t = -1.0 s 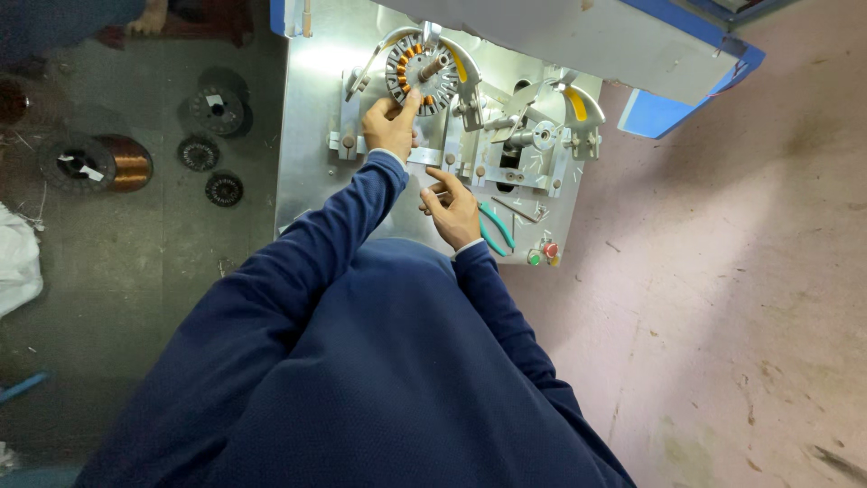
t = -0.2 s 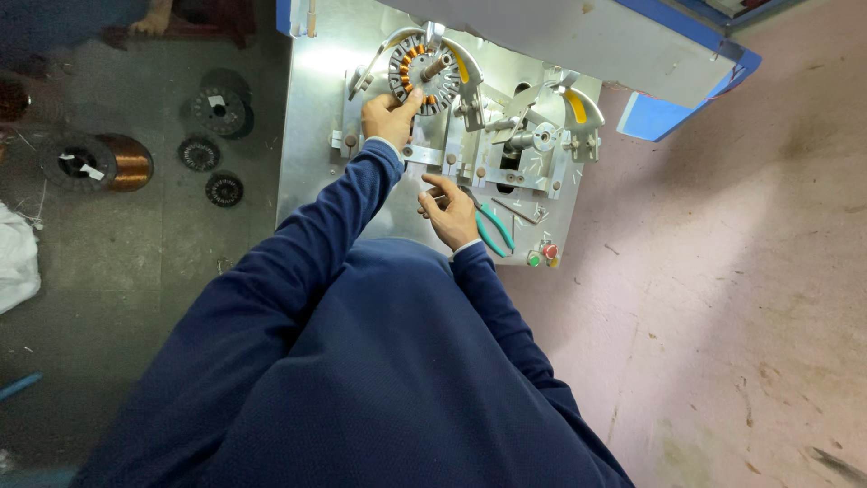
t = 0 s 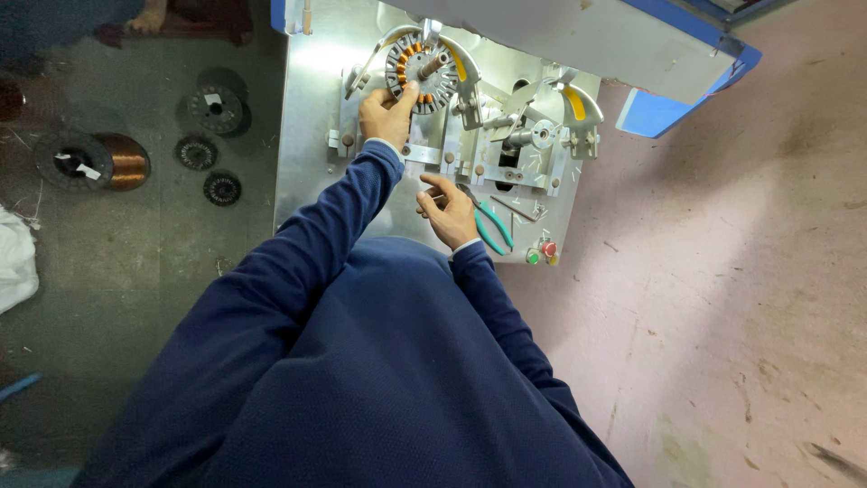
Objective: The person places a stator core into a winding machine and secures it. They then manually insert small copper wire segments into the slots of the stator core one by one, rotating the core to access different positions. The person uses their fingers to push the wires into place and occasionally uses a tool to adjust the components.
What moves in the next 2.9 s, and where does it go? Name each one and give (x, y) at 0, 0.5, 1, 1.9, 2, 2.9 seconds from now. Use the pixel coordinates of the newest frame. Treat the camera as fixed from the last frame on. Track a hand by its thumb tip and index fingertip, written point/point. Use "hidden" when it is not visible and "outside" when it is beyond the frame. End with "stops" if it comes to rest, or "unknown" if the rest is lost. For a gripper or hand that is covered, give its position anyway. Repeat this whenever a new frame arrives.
thin metal rod tool: (436, 198) (435, 203) (434, 206) (442, 202) (441, 204) (440, 229)
left hand: (412, 84)/(409, 99) (408, 82)/(404, 95) (411, 83)/(406, 96) (340, 142)/(335, 146) (336, 146)/(332, 150) (330, 143)/(324, 153)
right hand: (421, 195)/(423, 177) (419, 202)/(421, 187) (418, 206)/(419, 191) (441, 223)/(442, 214) (440, 221)/(442, 212) (448, 230)/(454, 225)

